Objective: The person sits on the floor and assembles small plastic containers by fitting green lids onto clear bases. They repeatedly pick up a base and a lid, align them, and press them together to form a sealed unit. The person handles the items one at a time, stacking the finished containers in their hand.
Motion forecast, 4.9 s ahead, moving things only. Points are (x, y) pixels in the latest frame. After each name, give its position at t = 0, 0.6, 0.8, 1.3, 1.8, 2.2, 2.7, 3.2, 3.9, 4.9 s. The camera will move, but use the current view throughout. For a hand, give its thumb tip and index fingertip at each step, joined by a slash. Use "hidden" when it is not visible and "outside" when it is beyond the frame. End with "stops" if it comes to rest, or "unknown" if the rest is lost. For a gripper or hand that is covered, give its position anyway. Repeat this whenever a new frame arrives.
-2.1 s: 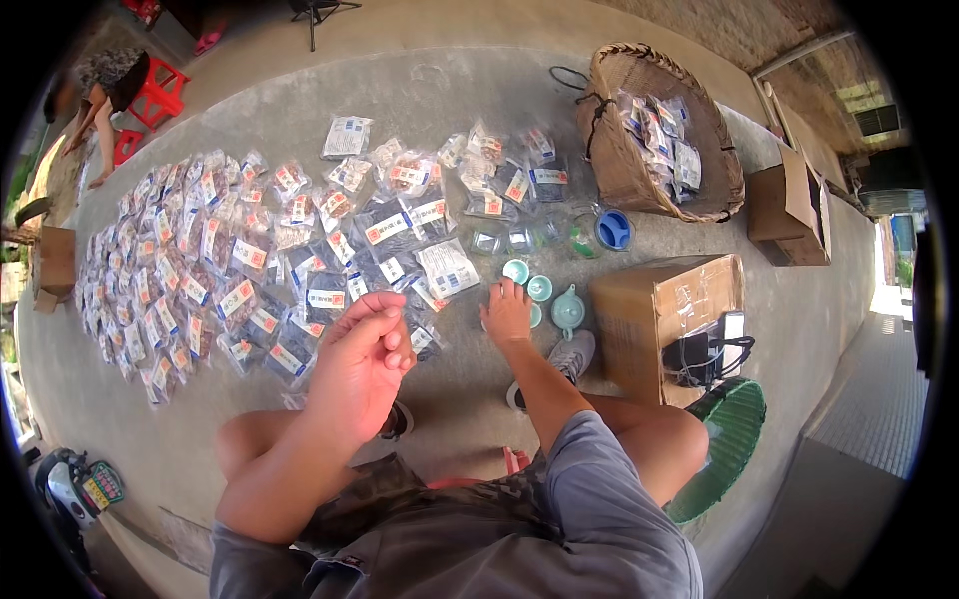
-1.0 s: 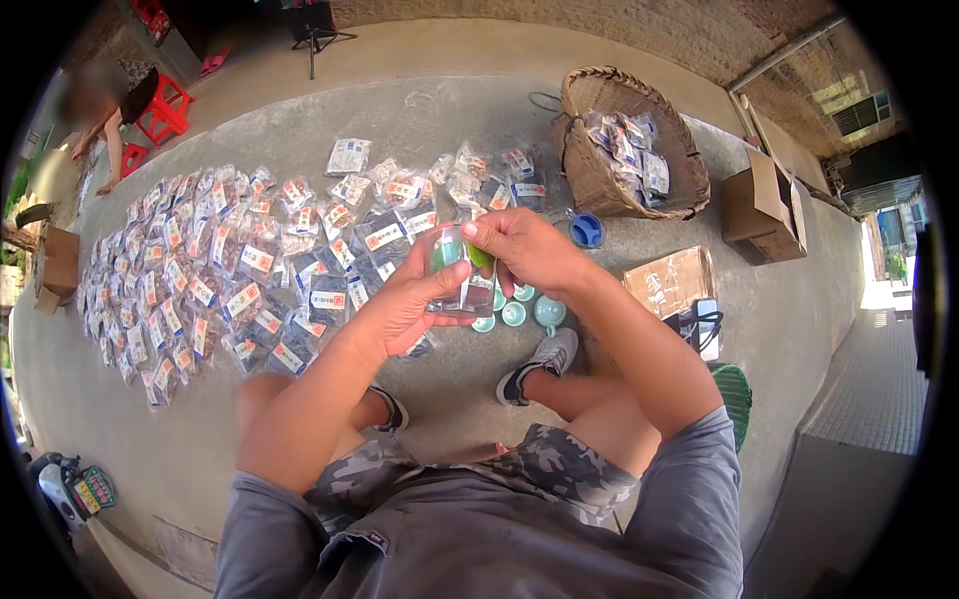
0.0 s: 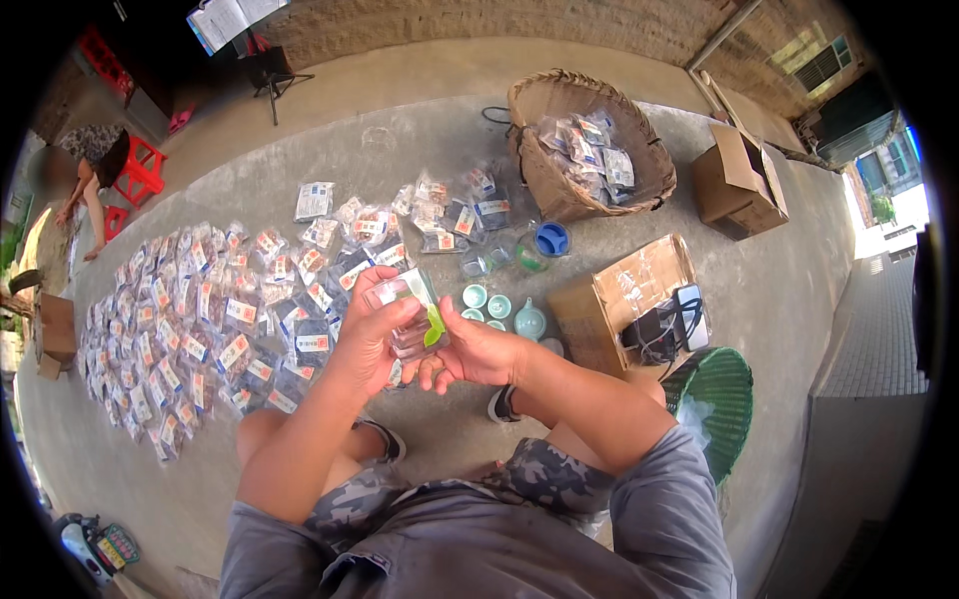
clear glass tumbler with green leaf print: (409, 313) (383, 305) (370, 311) (392, 307) (417, 301) (426, 310) (416, 312) (397, 287) (366, 286) (361, 285)
clear glass tumbler with green leaf print: (474, 267) (474, 267) (474, 267) (485, 262) (447, 257) (433, 293) (477, 285) (440, 374) (411, 355) (412, 337)
left hand: (414, 304)/(397, 273) (379, 281)/(369, 276) (347, 287)/(367, 291) (417, 328)/(393, 289) (444, 337)/(400, 270) (449, 348)/(411, 272) (421, 296)/(423, 287) (352, 265)/(408, 267) (322, 279)/(361, 272) (350, 311)/(340, 243)
right hand: (436, 301)/(404, 354) (497, 296)/(496, 291) (485, 284)/(483, 280) (484, 266)/(485, 265) (498, 246)/(494, 252) (473, 297)/(475, 292) (521, 262)/(520, 267) (452, 331)/(447, 336) (430, 311)/(419, 291) (427, 369)/(421, 304)

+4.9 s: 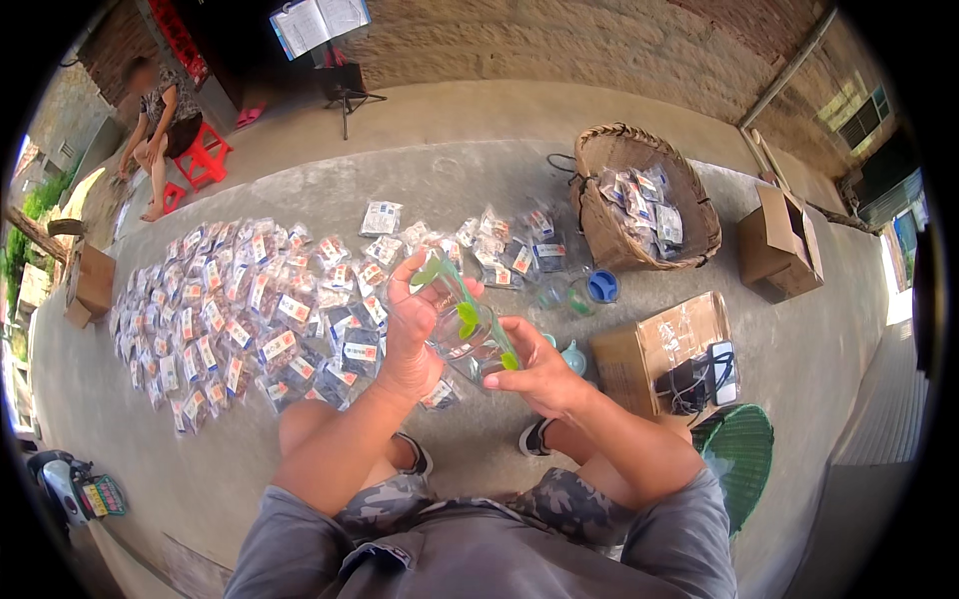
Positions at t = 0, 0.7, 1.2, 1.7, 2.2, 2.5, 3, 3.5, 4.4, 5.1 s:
clear glass tumbler with green leaf print: (444, 297) (488, 368) (490, 369) (464, 311) (446, 284) (450, 287) (459, 293) (460, 298) (472, 301) (461, 301)
clear glass tumbler with green leaf print: (484, 349) (539, 335) (539, 335) (568, 272) (528, 296) (520, 304) (523, 301) (519, 302) (533, 301) (520, 311)
left hand: (435, 316)/(425, 257) (498, 391)/(503, 330) (506, 386)/(508, 335) (441, 278)/(483, 292) (416, 254)/(452, 266) (427, 265)/(456, 263) (439, 275)/(461, 260) (440, 274)/(469, 270) (443, 284)/(474, 266) (455, 311)/(470, 265)
right hand: (485, 384)/(486, 326) (547, 352)/(539, 302) (543, 350)/(533, 304) (596, 263)/(570, 260) (559, 296)/(529, 292) (531, 308)/(510, 285) (521, 309)/(515, 275) (534, 294)/(522, 272) (526, 295)/(525, 268) (508, 356)/(519, 280)

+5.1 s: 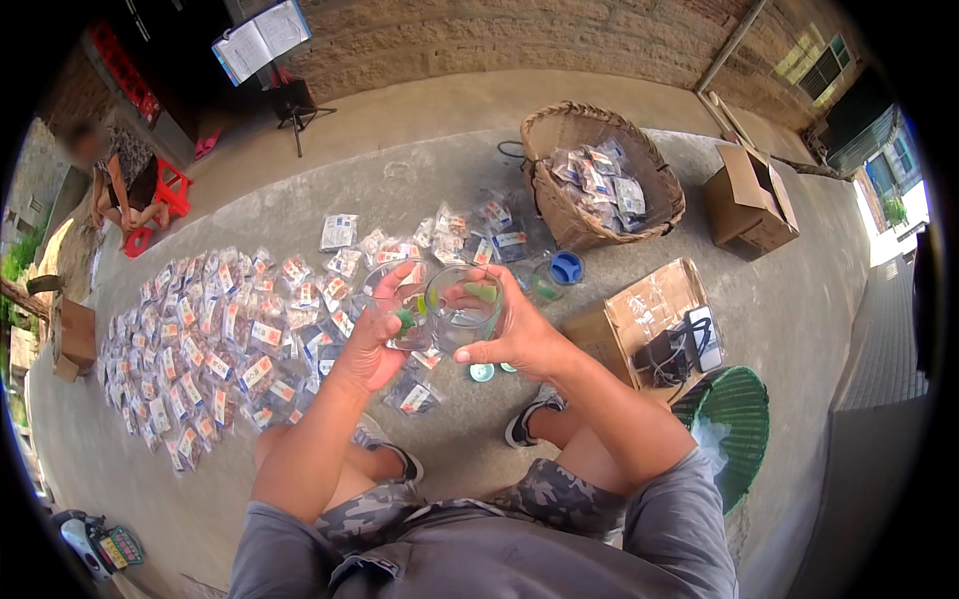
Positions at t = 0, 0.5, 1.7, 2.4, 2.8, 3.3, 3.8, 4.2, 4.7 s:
clear glass tumbler with green leaf print: (405, 307) (422, 320) (421, 310) (408, 294) (387, 310) (384, 325) (387, 329) (394, 341) (394, 328)
clear glass tumbler with green leaf print: (465, 308) (480, 286) (479, 301) (505, 263) (502, 289) (463, 302) stops
left hand: (397, 318)/(413, 268) (447, 362)/(413, 278) (403, 290)/(434, 296) (432, 318)/(398, 271) (396, 300)/(383, 285) (411, 354)/(381, 304) (415, 357)/(386, 309) (390, 340)/(388, 318) (388, 318)/(396, 315)
right hand: (457, 356)/(462, 276) (471, 338)/(481, 249) (466, 287)/(466, 274) (495, 264)/(512, 233) (484, 294)/(506, 273) (457, 323)/(476, 295) (464, 322)/(486, 300) (504, 313)/(514, 296) (520, 281)/(523, 280)

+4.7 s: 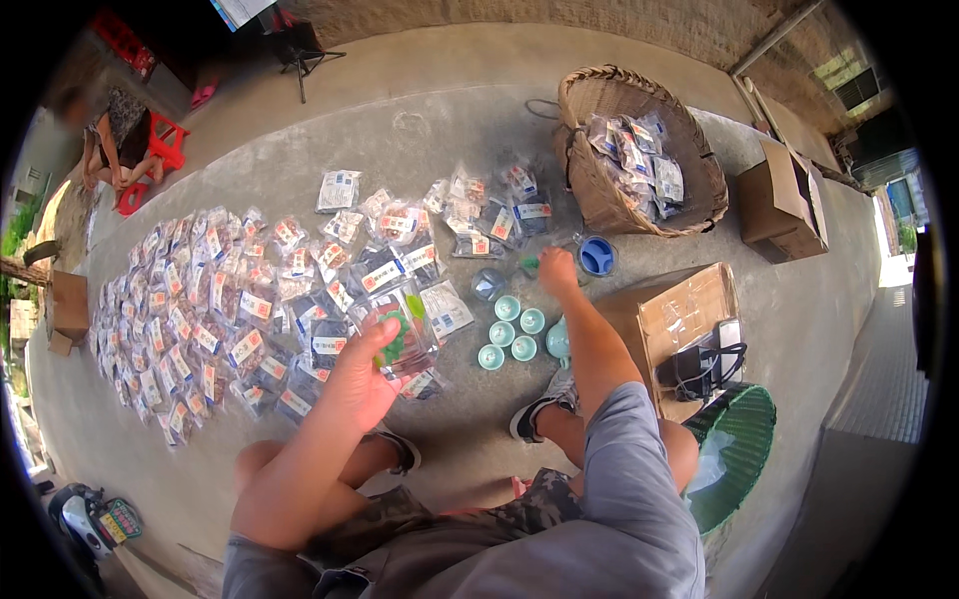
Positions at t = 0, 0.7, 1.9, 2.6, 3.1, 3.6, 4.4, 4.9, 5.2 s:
clear glass tumbler with green leaf print: (397, 331) (414, 399) (419, 312) (427, 325) (430, 314) (442, 315) (427, 306) (429, 313) (434, 317)
clear glass tumbler with green leaf print: (533, 261) (496, 406) (523, 323) (519, 336) (520, 331) (514, 332) (499, 340) (501, 340) (506, 333)
left hand: (390, 323)/(400, 310) (349, 392)/(465, 353) (442, 342)/(421, 277) (461, 368)/(417, 275) (458, 357)/(426, 276) (423, 301)/(450, 293) (400, 289)/(429, 277) (400, 285)/(433, 273) (422, 314)/(440, 277)
right hand: (541, 256)/(544, 256) (528, 333)/(530, 354) (504, 325)/(513, 256) (497, 371)/(507, 264) (497, 359)/(502, 266) (510, 295)/(500, 274) (511, 295)/(492, 281) (514, 292)/(489, 278) (505, 297)/(493, 275)

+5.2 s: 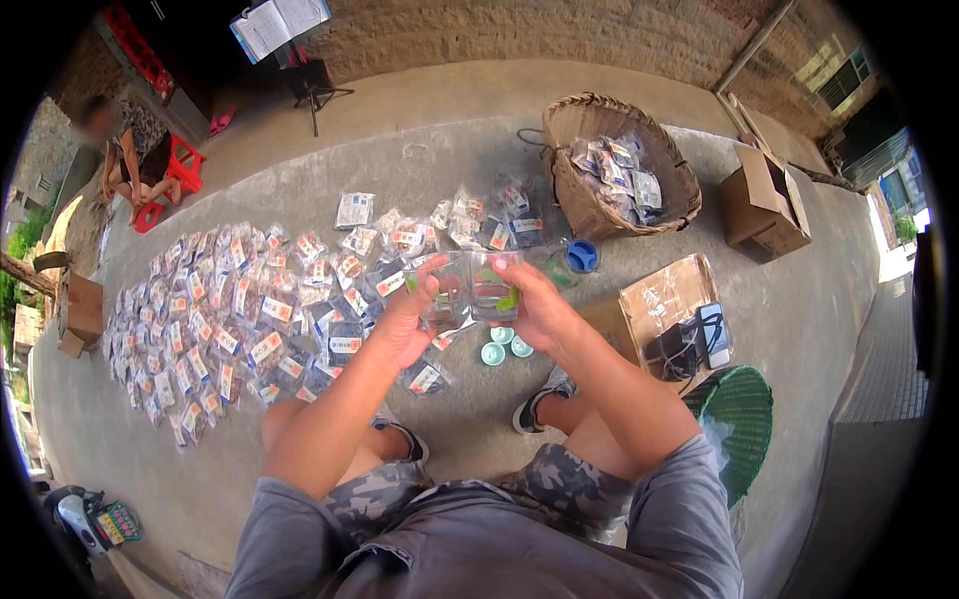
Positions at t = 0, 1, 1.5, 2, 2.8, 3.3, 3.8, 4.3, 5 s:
left hand: (432, 280)/(445, 262) (467, 329)/(432, 251) (449, 304)/(422, 253) (435, 280)/(453, 269) (435, 279)/(445, 277) (461, 315)/(435, 249) (465, 315)/(425, 242) (462, 309)/(425, 241) (443, 313)/(437, 257)
right hand: (496, 266)/(487, 257) (496, 322)/(494, 237) (492, 297)/(493, 244) (501, 257)/(490, 248) (497, 261)/(488, 255) (491, 321)/(486, 236) (489, 325)/(488, 238) (484, 318)/(495, 232) (495, 314)/(481, 246)

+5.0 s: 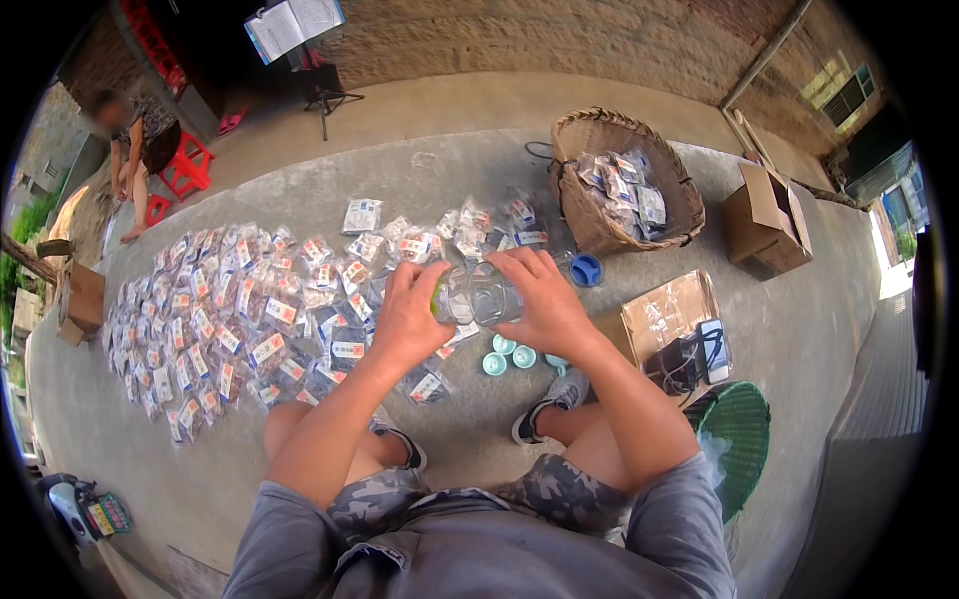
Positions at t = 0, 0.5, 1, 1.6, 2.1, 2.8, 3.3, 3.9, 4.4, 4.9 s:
clear glass tumbler with green leaf print: (453, 297) (456, 305) (454, 294) (442, 289) (441, 289) (431, 282) (440, 297) (443, 292) (442, 290) (436, 285)
clear glass tumbler with green leaf print: (493, 294) (486, 292) (515, 271) (499, 284) (498, 284) (497, 293) (498, 291) (502, 286) (503, 277) (525, 249)
left hand: (449, 322)/(445, 266) (463, 336)/(451, 271) (454, 295)/(462, 265) (428, 275)/(448, 271) (438, 275)/(452, 276) (459, 321)/(434, 248) (444, 290)/(443, 269) (438, 285)/(452, 273) (462, 321)/(449, 264) (435, 288)/(437, 261)
right hand: (501, 324)/(490, 256) (488, 327)/(486, 254) (503, 283)/(512, 236) (503, 275)/(494, 253) (499, 275)/(493, 254) (487, 338)/(489, 254) (490, 293)/(496, 254) (500, 280)/(492, 257) (492, 310)/(495, 242) (533, 249)/(531, 221)

